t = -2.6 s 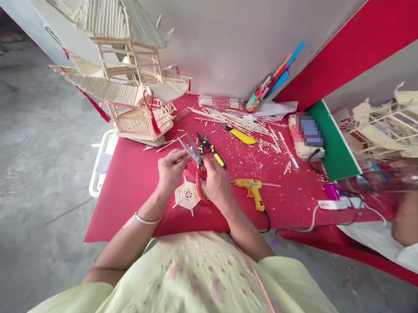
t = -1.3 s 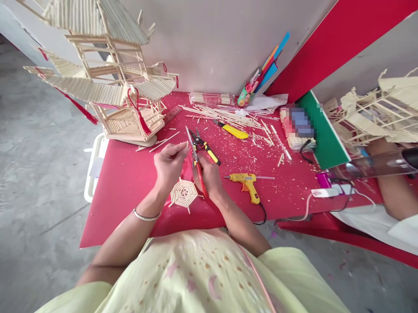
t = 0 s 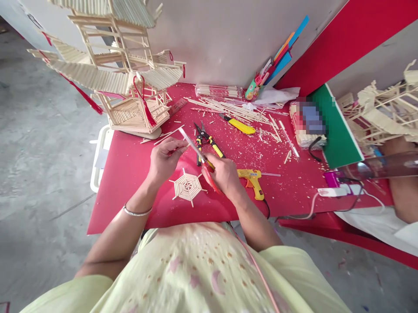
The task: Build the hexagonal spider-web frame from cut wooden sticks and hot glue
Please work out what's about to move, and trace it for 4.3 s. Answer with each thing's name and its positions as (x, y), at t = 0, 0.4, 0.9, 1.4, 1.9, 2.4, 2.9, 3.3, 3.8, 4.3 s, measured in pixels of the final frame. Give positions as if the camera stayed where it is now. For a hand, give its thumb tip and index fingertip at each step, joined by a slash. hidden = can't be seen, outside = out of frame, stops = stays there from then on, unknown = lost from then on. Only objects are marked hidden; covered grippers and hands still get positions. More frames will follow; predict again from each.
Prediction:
red and yellow scissors: (204, 160) (239, 139) (235, 142) (235, 142) (235, 142) (235, 142) (235, 142) (235, 142) (234, 140) (224, 141)
short wooden stick: (186, 146) (180, 160) (178, 177) (177, 179) (176, 180) (176, 180) (175, 175) (182, 150) (180, 145) (182, 144)
left hand: (186, 148)/(190, 146) (179, 161)/(178, 164) (178, 175)/(175, 180) (176, 176)/(179, 179) (173, 179)/(175, 182) (174, 179)/(175, 182) (173, 174)/(175, 176) (185, 152)/(182, 153) (182, 149)/(182, 146) (185, 148)/(183, 143)
right hand: (203, 166)/(200, 159) (238, 143)/(242, 136) (198, 179)/(194, 175) (197, 185)/(194, 181) (196, 187)/(194, 181) (196, 187)/(193, 181) (194, 187)/(193, 181) (195, 158)/(212, 139) (233, 150)/(239, 142) (211, 155)/(224, 136)

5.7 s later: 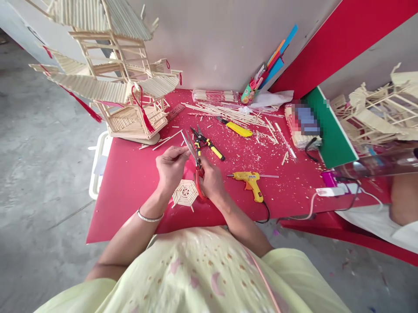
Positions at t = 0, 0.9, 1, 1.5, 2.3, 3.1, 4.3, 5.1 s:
red and yellow scissors: (198, 163) (197, 160) (197, 160) (197, 163) (217, 137) (228, 137) (198, 157) (227, 138)
left hand: (190, 152)/(190, 150) (190, 152)/(188, 148) (190, 151)/(189, 148) (190, 152)/(189, 148) (188, 149)/(185, 146) (191, 159)/(189, 157) (185, 152)/(184, 153) (184, 153)/(181, 155)
right hand: (194, 171)/(194, 160) (196, 169)/(196, 157) (196, 170)/(195, 157) (196, 172)/(194, 161) (216, 144)/(217, 137) (230, 160)/(227, 155) (194, 170)/(198, 154) (224, 143)/(230, 134)

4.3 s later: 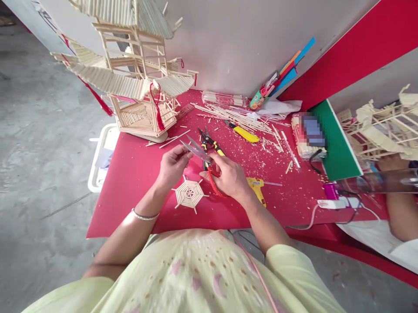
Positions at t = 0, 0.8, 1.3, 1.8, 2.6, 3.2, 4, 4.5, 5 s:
red and yellow scissors: (208, 160) (235, 143) stops
short wooden stick: (190, 154) (190, 153) (179, 180) (178, 179) (180, 184) (178, 185) (177, 187) (177, 187) (179, 179)
yellow hot glue gun: (256, 186) (256, 186) (251, 188) (234, 183) (208, 175) (208, 174) (207, 175) (207, 175) (249, 166)
left hand: (195, 154)/(193, 154) (194, 154)/(190, 156) (180, 180)/(179, 181) (180, 180)/(178, 182) (178, 185)/(179, 190) (178, 187)/(176, 193) (178, 187)/(175, 194) (179, 187)/(176, 194) (181, 179)/(178, 180)
right hand: (202, 173)/(207, 156) (232, 147)/(238, 138) (258, 191)/(263, 188) unknown

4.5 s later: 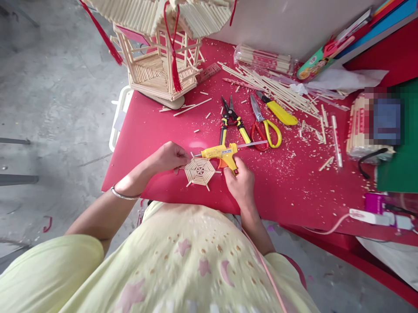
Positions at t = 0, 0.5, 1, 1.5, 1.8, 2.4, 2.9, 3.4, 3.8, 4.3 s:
red and yellow scissors: (261, 122) (261, 122) (261, 121) (260, 103) (229, 128) (241, 125) (252, 109) stops
short wooden stick: (187, 162) (190, 153) (214, 133) (212, 116) (212, 118) (218, 115) (186, 150) (188, 160) stops
yellow hot glue gun: (222, 154) (275, 153) (280, 158) (285, 163) stops
left hand: (189, 162)/(185, 168) (192, 153)/(189, 154) (218, 139)/(214, 133) (217, 120)/(212, 119) (217, 118)/(215, 121) (223, 119)/(219, 118) (191, 147)/(184, 154) (190, 161)/(184, 167) (189, 162)/(180, 168) (189, 161)/(180, 168)
right hand: (228, 167)/(228, 159) (272, 167)/(274, 159) (262, 137)/(268, 121) (244, 115)/(256, 95) (223, 142)/(229, 120) (244, 128)/(241, 130) (238, 132)/(239, 122) (203, 183)/(203, 171) stops

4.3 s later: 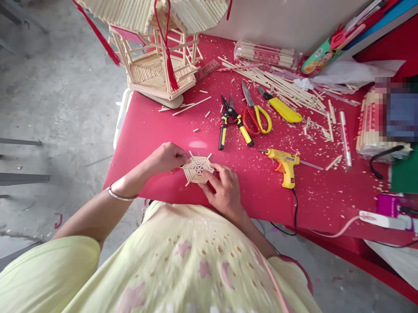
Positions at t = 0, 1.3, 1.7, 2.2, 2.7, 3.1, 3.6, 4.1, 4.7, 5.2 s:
short wooden stick: (187, 162) (196, 150) (198, 149) (197, 150) (197, 149) (197, 150) (197, 151) (201, 160) stops
hexagonal wooden web frame: (199, 170) (196, 181) stops
yellow hot glue gun: (285, 162) (284, 160) (257, 155) (216, 143) (212, 143) (210, 143) (211, 146) (216, 158) (218, 158) (221, 161)
left hand: (188, 161)/(179, 167) (200, 151)/(195, 153) (199, 151)/(195, 155) (196, 150)/(192, 156) (195, 151)/(193, 156) (196, 150)/(193, 156) (195, 151)/(192, 157) (199, 160)/(195, 165) stops
right hand: (202, 184)/(203, 171) (286, 177)/(295, 165) (266, 170)/(271, 157) (239, 153)/(229, 138) (233, 148)/(225, 137) (232, 147)/(223, 137) (233, 149)/(225, 141) (239, 162)/(230, 155) (240, 162)/(231, 157) (226, 173)/(233, 161)

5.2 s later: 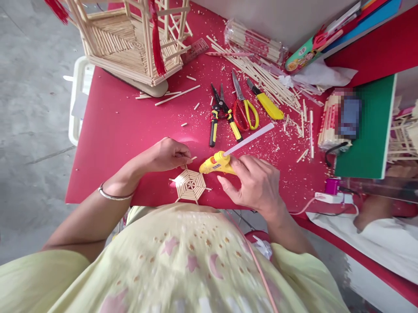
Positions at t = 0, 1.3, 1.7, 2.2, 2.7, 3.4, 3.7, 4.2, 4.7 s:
short wooden stick: (193, 159) (191, 152) (191, 151) (191, 151) (190, 151) (190, 151) (190, 152) (191, 157) (190, 160)
yellow hot glue gun: (218, 163) (223, 163) (224, 161) (225, 162) (226, 162) (226, 163) (228, 163) (234, 157) (234, 156)
left hand: (191, 161)/(188, 165) (195, 155)/(189, 157) (195, 154)/(190, 156) (195, 153)/(188, 156) (194, 154)/(188, 156) (195, 155)/(189, 157) (195, 155)/(189, 157) (194, 162)/(188, 163) (194, 165)/(188, 166)
right hand: (223, 174)/(228, 161) (220, 169)/(230, 166) (223, 168)/(232, 160) (225, 167)/(234, 163) (225, 168)/(233, 163) (227, 169)/(234, 165) (228, 169)/(235, 163) (232, 165)/(240, 158) (232, 164)/(240, 157)

